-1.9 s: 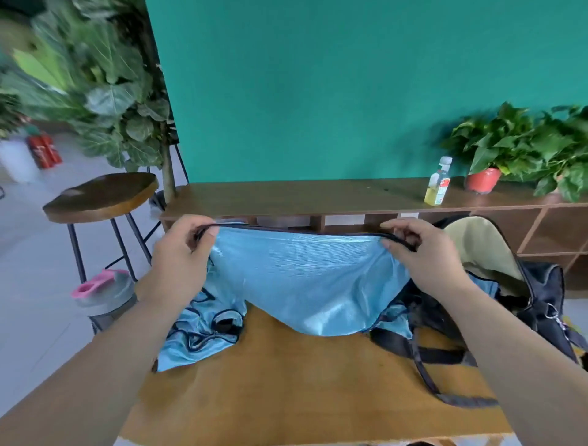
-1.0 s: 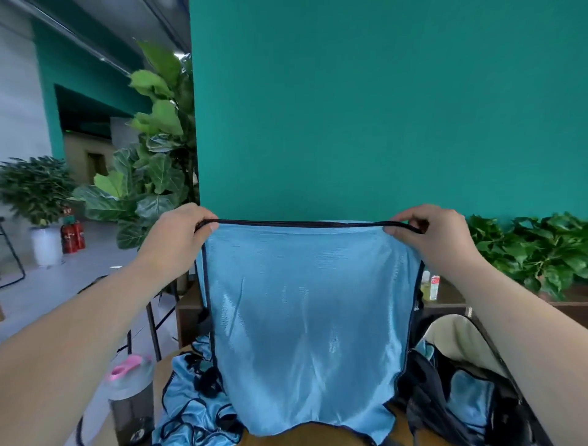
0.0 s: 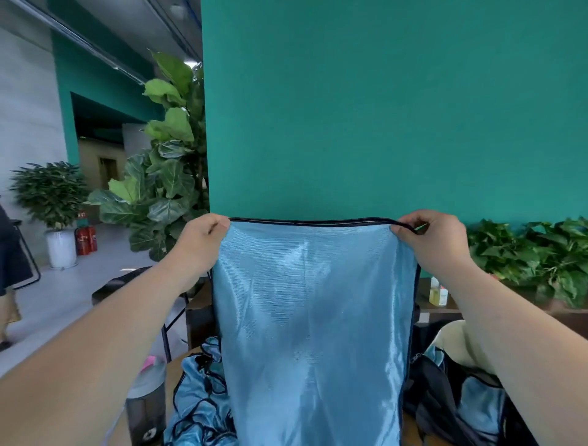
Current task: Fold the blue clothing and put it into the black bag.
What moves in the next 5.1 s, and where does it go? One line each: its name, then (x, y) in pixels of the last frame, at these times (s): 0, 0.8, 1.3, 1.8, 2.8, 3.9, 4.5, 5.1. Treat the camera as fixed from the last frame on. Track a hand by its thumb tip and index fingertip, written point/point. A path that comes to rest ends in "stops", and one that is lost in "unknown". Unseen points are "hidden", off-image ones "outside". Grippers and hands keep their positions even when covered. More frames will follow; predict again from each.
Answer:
light blue sports vest with black trim: (314, 338) (321, 308) (312, 309) (315, 334) (312, 404) (304, 421) (304, 418) (311, 422)
left hand: (225, 220)/(231, 222) (230, 187)/(226, 185) (225, 187)/(225, 189) (248, 234)/(249, 236) (236, 431)/(238, 429) (230, 436)/(229, 436) (223, 434)/(222, 433) (226, 440)/(227, 433)
right hand: (393, 224)/(401, 227) (413, 186)/(407, 192) (407, 200)/(405, 196) (384, 243)/(383, 238) (392, 439)/(385, 431) outside outside outside/(413, 440)

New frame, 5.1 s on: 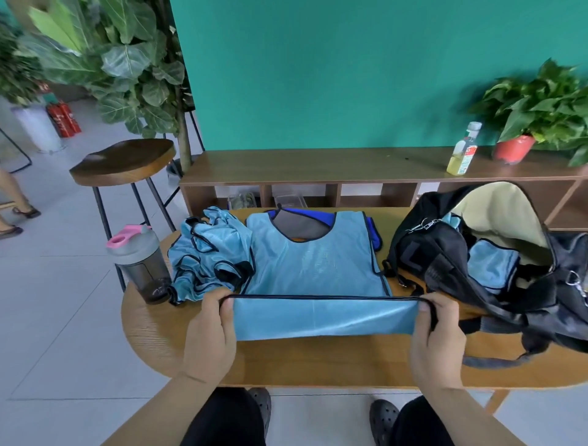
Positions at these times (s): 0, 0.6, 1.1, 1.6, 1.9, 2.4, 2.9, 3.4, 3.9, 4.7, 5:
light blue sports vest with black trim: (317, 285) (324, 310) (317, 327) (318, 332) (318, 316) (324, 337) (320, 302) (325, 318) (324, 323) (320, 319) (320, 319)
left hand: (228, 302)/(229, 295) (198, 289)/(202, 287) (251, 319)/(253, 300) (236, 304)/(248, 297) (243, 273)/(257, 271) (255, 323)/(260, 305) (236, 240)/(252, 233) (257, 287)/(261, 274) (251, 272)/(260, 260) (245, 273)/(248, 263) (240, 288)/(245, 266)
right hand: (425, 307)/(424, 298) (466, 295)/(462, 283) (390, 311)/(385, 292) (410, 312)/(400, 306) (393, 275)/(379, 270) (391, 317)/(383, 307) (397, 249)/(381, 239) (382, 275)/(376, 269) (396, 278)/(385, 264) (381, 272)/(381, 271) (394, 282)/(389, 262)

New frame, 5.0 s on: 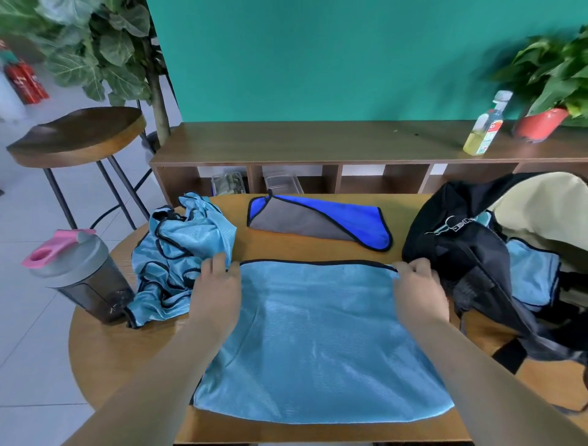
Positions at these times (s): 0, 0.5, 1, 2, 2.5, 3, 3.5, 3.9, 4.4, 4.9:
light blue sports vest with black trim: (320, 338) (314, 332) (316, 341) (319, 344) (322, 347) (315, 347) (312, 345) (318, 349) (334, 369) (289, 357)
left hand: (222, 300)/(228, 272) (268, 324)/(250, 288) (284, 318)/(268, 286) (316, 362)/(304, 319) (326, 365)/(310, 316) outside/(440, 372) outside/(416, 403) (437, 421)/(437, 401) (452, 439)/(448, 390) (271, 388)/(274, 363)
right hand: (409, 293)/(402, 267) (356, 305)/(367, 279) (354, 306)/(367, 279) (441, 348)/(433, 322) (448, 361)/(442, 328) (463, 350)/(444, 328) (400, 294)/(403, 268) (412, 288)/(416, 283) (424, 271)/(419, 270) (318, 255)/(321, 252)

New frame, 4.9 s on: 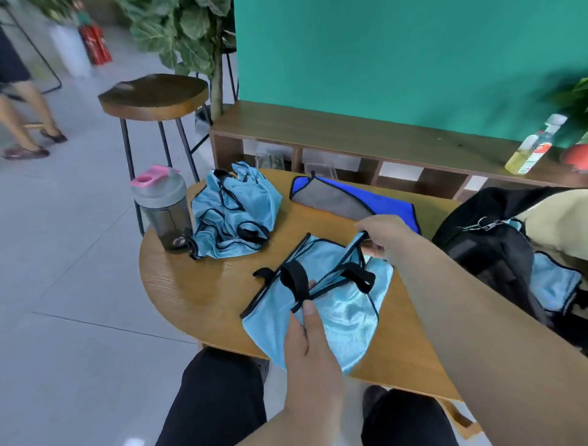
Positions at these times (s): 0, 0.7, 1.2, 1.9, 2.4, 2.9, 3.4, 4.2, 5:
light blue sports vest with black trim: (322, 302) (312, 309) (315, 309) (319, 308) (316, 307) (315, 306) (317, 308) (318, 308) (310, 311)
left hand: (312, 310)/(312, 299) (267, 335)/(275, 332) (248, 302)/(263, 295) (260, 319)/(270, 320) (253, 300)/(255, 297) (240, 291)/(242, 274) (287, 344)/(284, 304) (278, 337)/(279, 323) (251, 323)/(249, 320)
right hand: (356, 228)/(359, 227) (335, 260)/(326, 244) (317, 286)/(305, 271) (317, 288)/(305, 278) (317, 288)/(305, 277) (317, 287)/(305, 277) (320, 282)/(306, 273) (320, 283)/(305, 274) (315, 243)/(317, 238)

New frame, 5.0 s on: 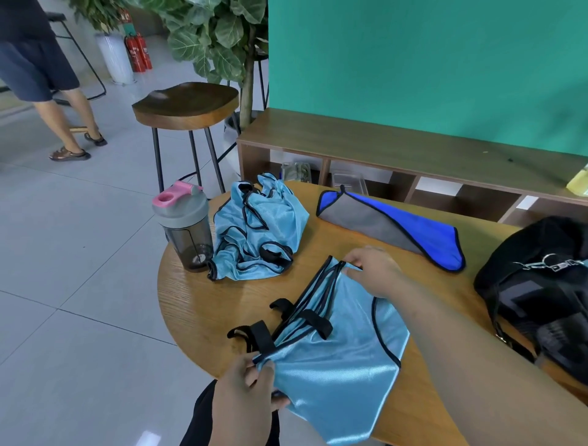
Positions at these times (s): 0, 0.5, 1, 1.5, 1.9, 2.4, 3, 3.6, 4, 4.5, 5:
light blue sports vest with black trim: (335, 349) (327, 344) (326, 338) (329, 338) (362, 348) (371, 356) (373, 352) (381, 355) (386, 357) (379, 354) (376, 357)
left hand: (269, 362)/(267, 358) (260, 369)/(254, 347) (253, 363)/(245, 348) (334, 384)/(313, 370) (330, 317)/(319, 308) (346, 340)/(333, 298) (360, 340)/(353, 298) (362, 336)/(349, 293) (347, 331)/(345, 293) (362, 339)/(345, 293) (369, 353)/(348, 294)
right hand: (342, 269)/(345, 262) (335, 256)/(340, 251) (337, 255)/(340, 247) (338, 272)/(334, 265) (405, 323)/(422, 307) (410, 359)/(392, 313) (374, 333)/(379, 302) (410, 337)/(417, 304) (359, 362)/(372, 326) (402, 340)/(415, 307) (403, 348)/(419, 314)

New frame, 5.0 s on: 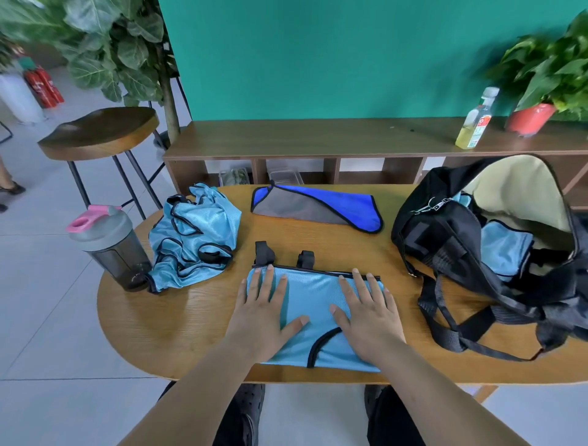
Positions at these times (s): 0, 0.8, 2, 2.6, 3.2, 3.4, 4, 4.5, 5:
light blue sports vest with black trim: (314, 318) (310, 334) (281, 323) (273, 319) (270, 321) (273, 322) (272, 320) (272, 319) (266, 314)
left hand: (306, 315)/(283, 272) (345, 407)/(331, 346) (303, 352)/(326, 335) (239, 324)/(257, 325) (256, 353)/(264, 313) (259, 356)/(266, 319) (265, 312)/(264, 317) (268, 319)/(268, 304) (226, 322)/(229, 304)
right hand: (334, 303)/(345, 273) (374, 313)/(378, 301) (320, 286)/(309, 274) (295, 275)/(300, 276) (291, 293)/(263, 275) (291, 296)/(270, 287) (287, 283)/(274, 271) (290, 289)/(257, 277) (270, 273)/(272, 265)

